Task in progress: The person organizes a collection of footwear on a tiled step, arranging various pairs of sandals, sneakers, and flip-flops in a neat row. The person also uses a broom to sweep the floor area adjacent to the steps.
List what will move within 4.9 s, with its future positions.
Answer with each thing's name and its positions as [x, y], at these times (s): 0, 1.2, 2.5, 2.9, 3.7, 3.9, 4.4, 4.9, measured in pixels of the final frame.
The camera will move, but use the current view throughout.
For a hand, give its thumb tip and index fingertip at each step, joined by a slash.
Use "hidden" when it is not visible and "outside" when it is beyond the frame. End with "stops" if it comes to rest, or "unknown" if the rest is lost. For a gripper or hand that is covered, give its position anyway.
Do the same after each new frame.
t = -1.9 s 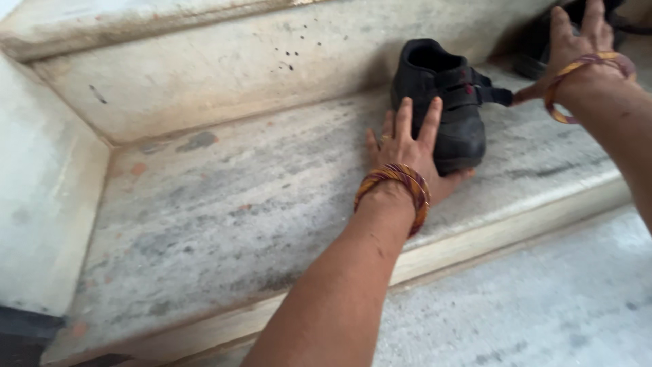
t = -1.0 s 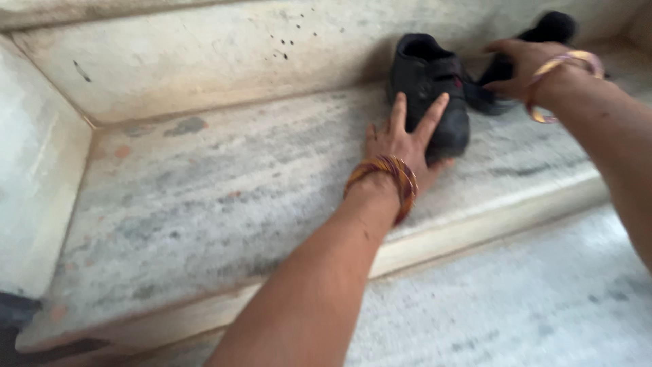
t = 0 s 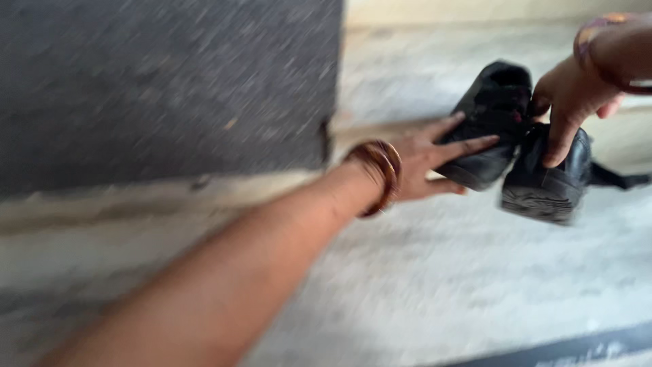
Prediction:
black velcro shoe: [489, 122] [318, 306] [349, 337] [352, 277] [396, 274] [397, 260] [389, 292] [267, 293]
black velcro shoe: [548, 173] [339, 258] [416, 284] [421, 301] [479, 271] [486, 271] [488, 289] [357, 269]
left hand: [460, 197]/[491, 142] [308, 299]/[322, 223] [362, 312]/[359, 261] [385, 309]/[379, 295] [408, 282]/[390, 272] [414, 270]/[401, 252] [392, 280]/[389, 276] [275, 275]/[263, 262]
right hand: [548, 160]/[536, 118] [412, 248]/[381, 219] [407, 312]/[427, 293] [404, 321]/[418, 306] [472, 249]/[480, 244] [473, 251]/[487, 241] [474, 254]/[473, 235] [334, 243]/[343, 213]

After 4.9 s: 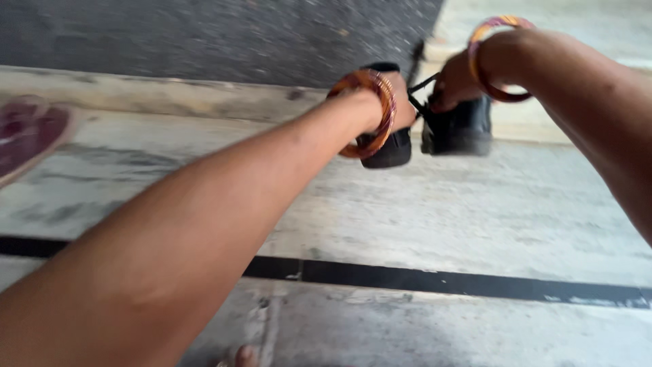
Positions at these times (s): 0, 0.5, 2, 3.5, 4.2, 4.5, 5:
black velcro shoe: [387, 127] outside outside [98, 188] stops
black velcro shoe: [456, 122] outside outside [143, 185] stops
left hand: [398, 111]/[384, 111] outside outside outside unknown
right hand: [438, 107]/[444, 94] outside outside outside unknown

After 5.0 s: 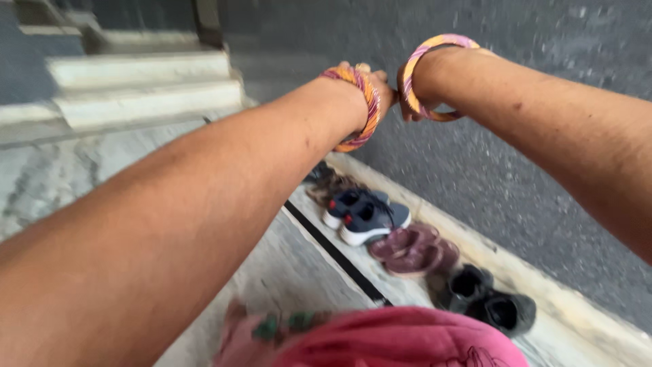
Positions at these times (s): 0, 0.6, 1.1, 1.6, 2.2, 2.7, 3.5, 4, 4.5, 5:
black velcro shoe: [465, 288] [465, 288] [465, 288] [465, 288] [465, 288] [465, 288] [446, 265] [439, 260] [431, 264] [430, 262]
black velcro shoe: [503, 313] [503, 313] [503, 313] [503, 313] [503, 313] [503, 313] [476, 295] [472, 294] [463, 283] [460, 278]
left hand: [354, 138]/[392, 100] [355, 154]/[382, 134] [403, 183]/[427, 173] [431, 188]/[453, 183] [483, 171]/[508, 165] [433, 218]/[452, 215] [431, 286]/[442, 276] [425, 274]/[428, 268] [414, 271]/[415, 248] [414, 267]/[427, 251]
right hand: [416, 113]/[415, 96] [393, 158]/[396, 149] [432, 193]/[433, 187] [460, 197]/[451, 188] [521, 184]/[502, 171] [472, 240]/[475, 230] [439, 309]/[463, 295] [448, 306]/[460, 291] [430, 293]/[446, 272] [418, 287]/[446, 266]

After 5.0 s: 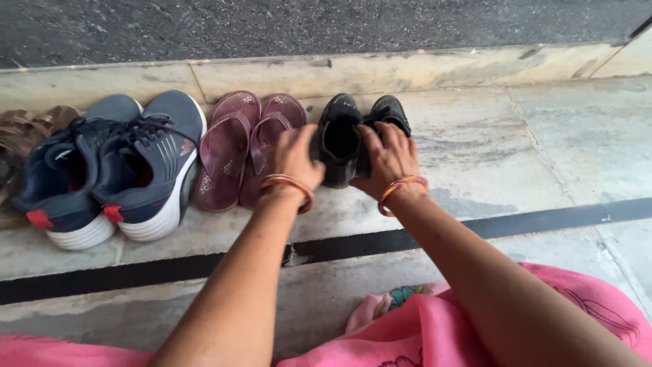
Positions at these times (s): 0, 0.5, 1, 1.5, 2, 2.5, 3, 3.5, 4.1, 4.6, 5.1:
black velcro shoe: [338, 139] [332, 124] [328, 136] [328, 136] [328, 136] [328, 136] [328, 136] [318, 128] [350, 138] stops
black velcro shoe: [386, 124] [375, 126] [381, 133] [381, 133] [381, 133] [381, 133] [375, 136] [359, 135] [390, 143] stops
maroon flip-flop: [225, 150] [225, 150] [225, 150] [225, 150] [225, 150] [233, 142] [238, 145] [228, 144] [228, 144] [235, 137] [233, 137]
maroon flip-flop: [271, 141] [271, 141] [271, 141] [271, 141] [272, 137] [273, 136] [269, 138] [269, 138] [269, 138] [275, 137] [285, 138]
left hand: [323, 162]/[316, 125] [338, 170]/[328, 162] [270, 156]/[280, 109] [167, 186]/[173, 117] [196, 222]/[200, 181] [228, 221]/[231, 189] [255, 200]/[253, 172] [327, 174]/[322, 149] [297, 142]/[288, 125] [253, 150]/[247, 137] [267, 141]/[277, 125]
right hand: [354, 182]/[364, 127] [365, 175]/[367, 132] [338, 148]/[323, 101] [213, 168]/[198, 133] [263, 198]/[261, 161] [262, 211]/[265, 169] [319, 136]/[346, 108] [326, 135]/[358, 140] [291, 118]/[313, 75] [274, 149]/[260, 120] [275, 139]/[266, 129]

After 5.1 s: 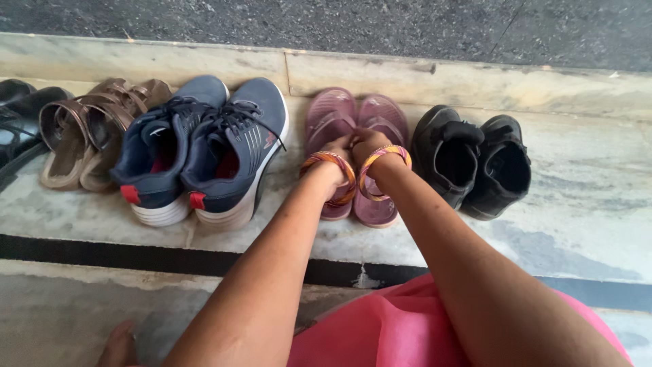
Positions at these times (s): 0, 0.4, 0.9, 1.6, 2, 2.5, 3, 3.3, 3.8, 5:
maroon flip-flop: [331, 146] [435, 156] stops
maroon flip-flop: [379, 154] [496, 157] stops
navy sneaker with red heel tab: [166, 149] [166, 149] [187, 146] [218, 144] [238, 143] [307, 157] stops
navy sneaker with red heel tab: [235, 150] [235, 150] [246, 166] [286, 159] [309, 160] [381, 164] stops
left hand: [351, 152]/[362, 137] [310, 135]/[310, 113] [182, 164]/[163, 152] [204, 198]/[198, 191] [216, 185]/[214, 181] [118, 184]/[142, 109] unknown
right hand: [357, 151]/[348, 139] [329, 149]/[326, 125] [216, 217]/[247, 163] [246, 215]/[273, 186] [279, 243]/[297, 200] [250, 147]/[225, 84] unknown

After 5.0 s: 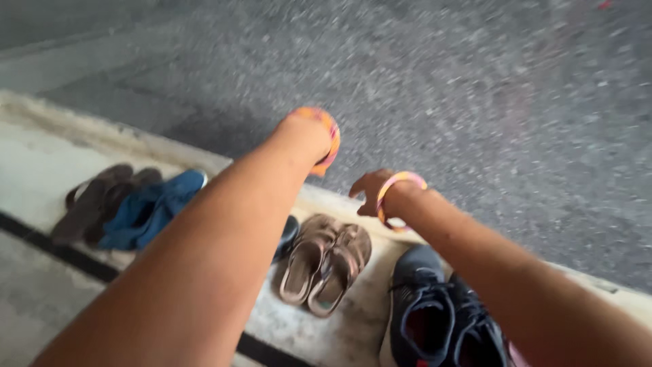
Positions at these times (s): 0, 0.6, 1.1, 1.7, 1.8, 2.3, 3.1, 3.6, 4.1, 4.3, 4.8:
brown strappy sandal: [308, 258] [308, 258] [309, 227] [319, 255] [317, 265] [317, 263] [317, 222] [343, 243] [334, 240] [343, 242] [350, 244]
brown strappy sandal: [340, 269] [340, 269] [345, 243] [350, 259] [355, 266] [358, 266] [399, 217] [376, 238] [396, 228] [375, 235] [390, 234]
left hand: [316, 165]/[322, 153] [321, 211]/[318, 203] [324, 213]/[314, 227] [305, 221]/[314, 239] [319, 225]/[323, 240] [325, 318]/[304, 305] [317, 252]/[303, 254] [328, 272]/[316, 265] [322, 262]/[310, 262] [328, 263]/[316, 260] [336, 260]/[326, 260]
right hand: [363, 216]/[351, 196] [359, 220]/[349, 208] [320, 253]/[322, 238] [330, 258]/[333, 242] [340, 255]/[342, 247] [338, 294]/[367, 290] [392, 260]/[409, 247] [388, 278]/[397, 252] [399, 271]/[412, 259] [389, 275]/[399, 246] [397, 274]/[409, 246]

